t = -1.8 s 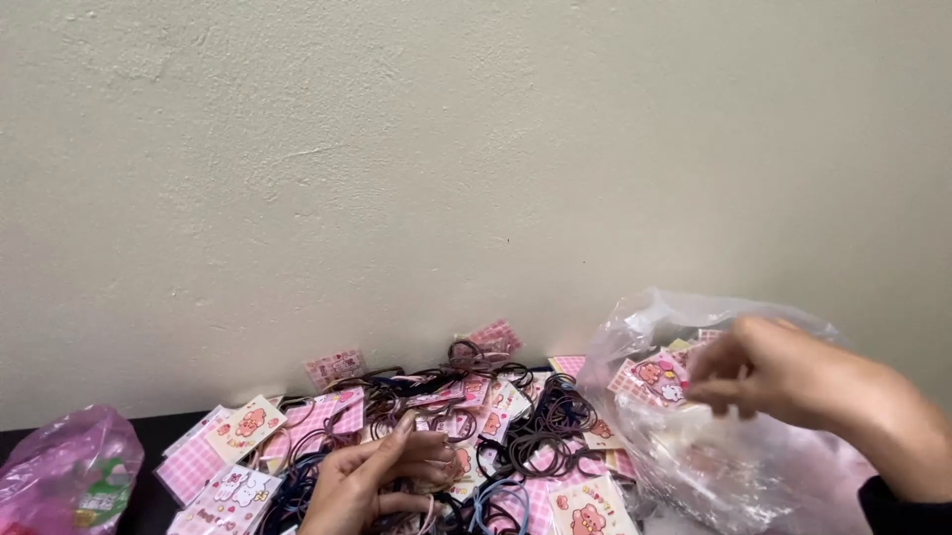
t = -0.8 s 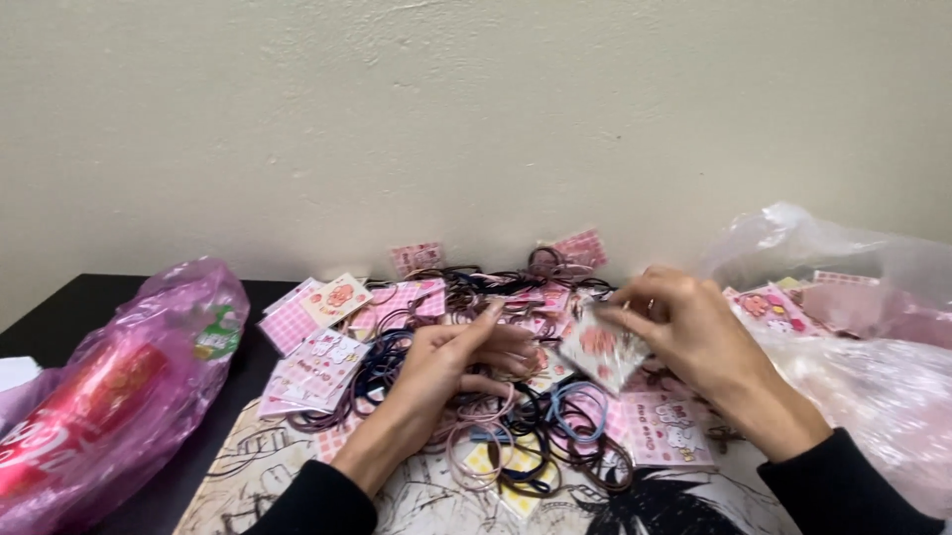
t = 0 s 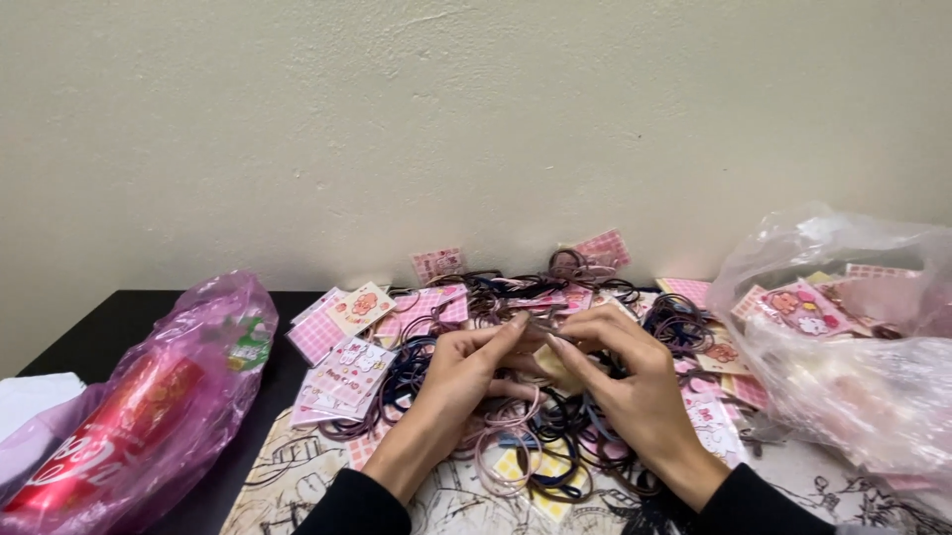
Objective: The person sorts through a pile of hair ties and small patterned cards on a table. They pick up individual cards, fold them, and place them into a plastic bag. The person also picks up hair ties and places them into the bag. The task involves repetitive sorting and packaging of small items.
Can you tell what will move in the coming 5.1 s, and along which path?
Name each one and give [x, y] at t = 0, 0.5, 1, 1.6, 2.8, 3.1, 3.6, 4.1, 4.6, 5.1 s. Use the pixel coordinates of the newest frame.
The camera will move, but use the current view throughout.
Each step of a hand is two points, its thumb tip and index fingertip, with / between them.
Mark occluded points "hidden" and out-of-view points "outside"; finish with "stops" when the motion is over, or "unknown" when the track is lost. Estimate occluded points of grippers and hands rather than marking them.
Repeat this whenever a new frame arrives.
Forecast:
yellow checkered card packet: [555, 361] [578, 362] [554, 351] [527, 333] [552, 344] [555, 346] [549, 338] [512, 356] stops
brown hair tie: hidden [643, 310] [623, 307] [629, 302] [595, 341] [605, 338] [624, 323] [610, 308] [557, 335] [564, 342]
left hand: [528, 321]/[549, 333] [549, 365]/[536, 306] [533, 359]/[534, 336] [539, 348]/[531, 327] [558, 354]/[564, 352] [563, 357]/[569, 354] [546, 342]/[552, 339] [543, 342]/[543, 349] [547, 368]/[546, 354] [553, 373]/[548, 351]
right hand: [558, 356]/[553, 335] [639, 302]/[635, 314] [613, 316]/[635, 302] [607, 307]/[614, 283] [567, 354]/[575, 320] [575, 343]/[583, 314] [595, 328]/[593, 316] [598, 328]/[602, 298] [561, 367]/[557, 330] [549, 356]/[544, 340]

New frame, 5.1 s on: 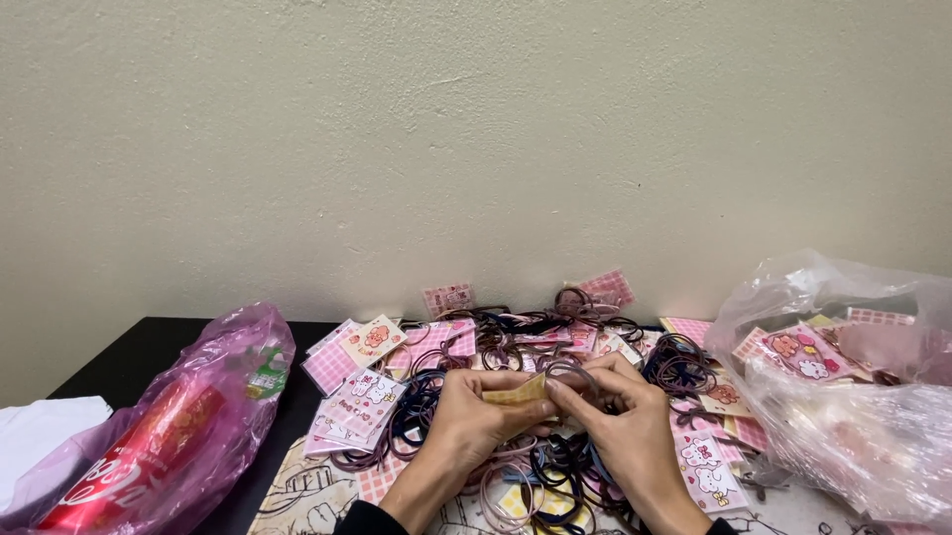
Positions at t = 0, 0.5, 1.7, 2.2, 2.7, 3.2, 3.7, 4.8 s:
yellow checkered card packet: [519, 398] [521, 395] [553, 373] [551, 376] [550, 380] stops
bunch of pale pink hair ties: [509, 489] [510, 490] [504, 474] [504, 467] [510, 485] stops
left hand: [556, 411]/[552, 389] [566, 412]/[569, 384] [543, 382]/[548, 371] [543, 383]/[550, 375] [562, 421]/[563, 385] [546, 377]/[555, 364] [555, 391]/[559, 368] [541, 369]/[555, 370]
right hand: [553, 394]/[549, 377] [543, 395]/[537, 392] [550, 394]/[537, 375] [545, 396]/[532, 384] [591, 369]/[616, 320] [613, 352]/[585, 361] [586, 368]/[579, 356] [578, 373]/[585, 346]

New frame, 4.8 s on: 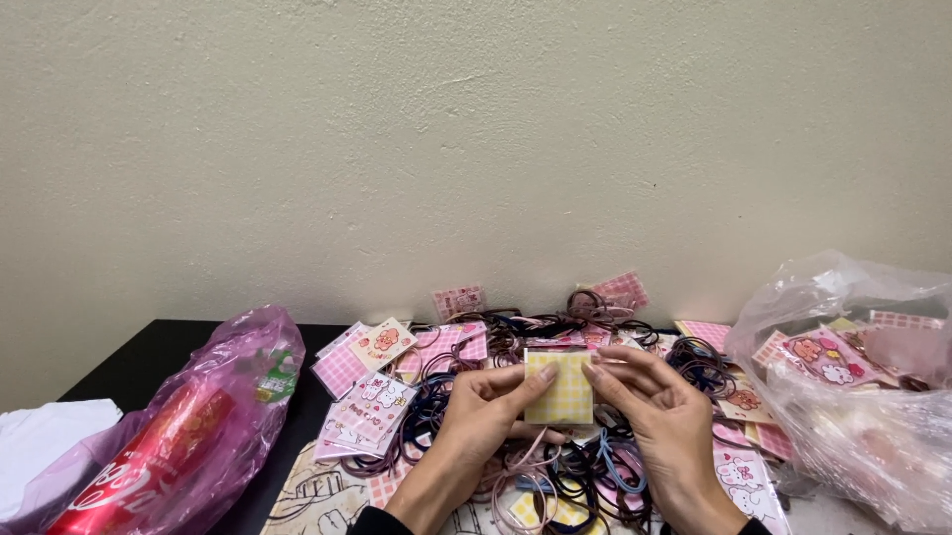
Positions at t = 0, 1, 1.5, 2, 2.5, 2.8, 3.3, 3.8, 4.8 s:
yellow checkered card packet: [559, 386] [536, 399] [542, 390] outside [798, 350] stops
pink checkered bunny card packet: [742, 484] [742, 484] [742, 484] [742, 484] [742, 484] [722, 484] [681, 410] [598, 366] [560, 390]
bunch of pale pink hair ties: [519, 486] [518, 463] [523, 450] [523, 447] [516, 445] [510, 466] [520, 486] hidden hidden
left hand: [555, 373]/[569, 374] [548, 379]/[561, 385] [543, 371]/[557, 370] [529, 356]/[552, 371] [520, 358]/[545, 375] [527, 360]/[551, 375] [546, 365]/[566, 381] [611, 420]/[573, 319] [578, 399]/[575, 377]
right hand: [593, 377]/[599, 349] [577, 379]/[581, 343] [585, 365]/[587, 328] outside [894, 349]/[881, 355] [729, 501]/[694, 419] [674, 393]/[683, 404] [622, 362]/[615, 374] [589, 399]/[585, 366]

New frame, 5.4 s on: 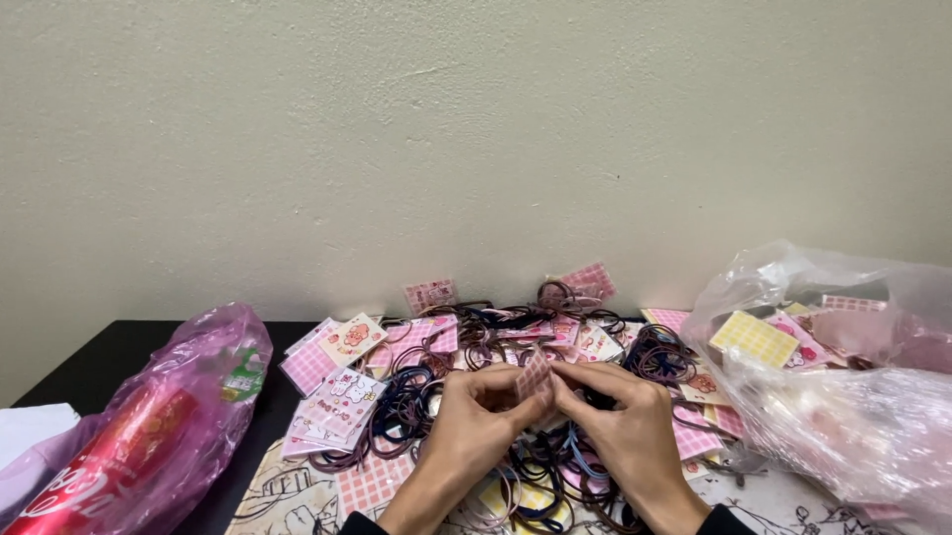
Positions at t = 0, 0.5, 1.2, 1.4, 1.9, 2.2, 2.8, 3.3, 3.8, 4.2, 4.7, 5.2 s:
pink checkered bunny card packet: [535, 382] [551, 387] [502, 382] [489, 374] [485, 386] [483, 379] [486, 379] [499, 383] [501, 390] [497, 385] [522, 362] [525, 365]
black hair tie: [574, 396] [574, 396] [574, 396] [574, 396] [574, 396] [583, 398] [584, 398] [533, 385] [541, 378] [543, 379] [561, 368] hidden
left hand: [556, 402]/[560, 385] [552, 388]/[549, 380] [524, 372]/[527, 363] [514, 366]/[509, 366] [526, 378]/[511, 361] [526, 370]/[511, 358] [518, 373]/[505, 362] [531, 384]/[517, 362] [531, 395]/[525, 368] [533, 394]/[525, 370] [526, 369]/[525, 356] [524, 373]/[532, 365]
right hand: [549, 394]/[551, 359] [562, 381]/[567, 349] [558, 381]/[549, 353] [559, 377]/[548, 363] [575, 378]/[575, 365] [584, 388]/[596, 382] [583, 400]/[586, 391] [549, 374]/[547, 363] [540, 374]/[535, 377] [524, 389]/[519, 362] [544, 371]/[528, 355] [538, 383]/[519, 368]

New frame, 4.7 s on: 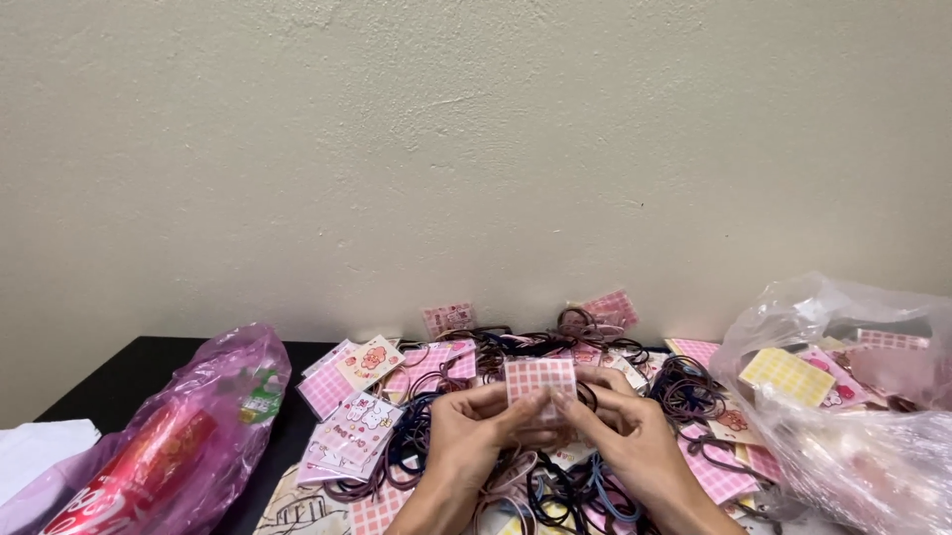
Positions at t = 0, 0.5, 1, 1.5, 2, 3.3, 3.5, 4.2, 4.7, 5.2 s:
pink checkered bunny card packet: [541, 392] [547, 395] [561, 403] [543, 395] [555, 401] [555, 403] [554, 413] [559, 427] stops
left hand: [546, 400]/[544, 386] [544, 404]/[551, 395] [551, 394]/[563, 400] [537, 390]/[540, 373] [568, 436]/[562, 408] [560, 419]/[564, 390] [559, 405]/[557, 376] [550, 400]/[552, 376] [567, 422]/[561, 389] [565, 425]/[561, 404]
right hand: [565, 402]/[547, 384] [557, 413]/[538, 398] [558, 417]/[541, 409] [564, 413]/[563, 375] [580, 403]/[579, 372] [630, 348]/[583, 384] [627, 354]/[580, 390] [615, 358]/[571, 391] [598, 380]/[582, 374] [591, 389]/[582, 380]

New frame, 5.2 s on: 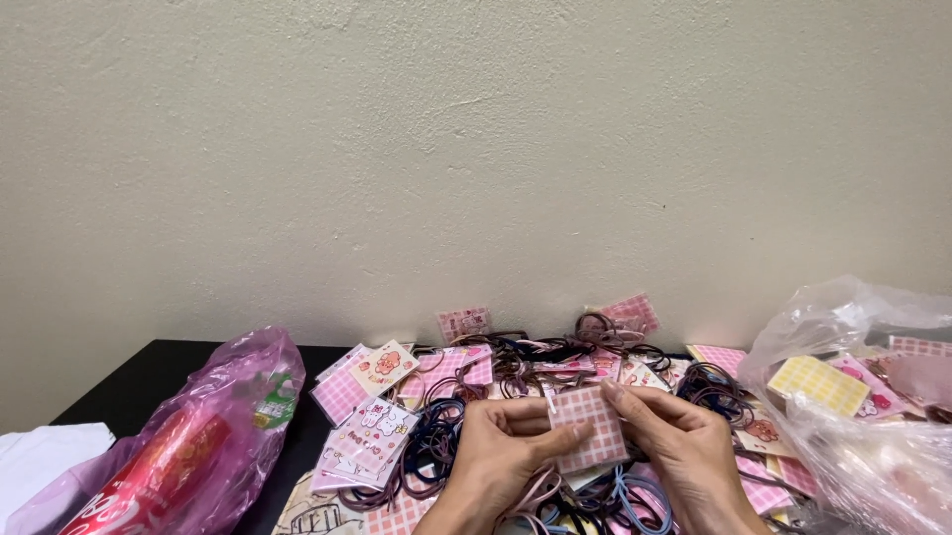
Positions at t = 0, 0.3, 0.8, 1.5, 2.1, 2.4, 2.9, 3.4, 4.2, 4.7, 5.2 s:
pink checkered bunny card packet: [586, 428] [584, 425] [585, 426] [566, 434] [878, 476] [896, 367] [859, 398] stops
bunch of pale pink hair ties: [537, 495] [537, 494] [534, 492] hidden hidden hidden [536, 481] [525, 492] [543, 475] [539, 482] [532, 487]
left hand: [592, 433]/[587, 411] [591, 432]/[590, 406] [580, 410]/[584, 407] [576, 402]/[583, 397] [557, 408]/[572, 418] [531, 406]/[567, 410] [575, 401]/[587, 416] stops
right hand: [616, 396]/[606, 387] [610, 400]/[603, 386] [609, 399]/[606, 384] [591, 398]/[587, 396] [856, 431]/[864, 428] outside [675, 464]/[669, 440] [671, 433]/[679, 441] [739, 485]/[737, 461] [739, 492]/[732, 467] [727, 482]/[735, 450]

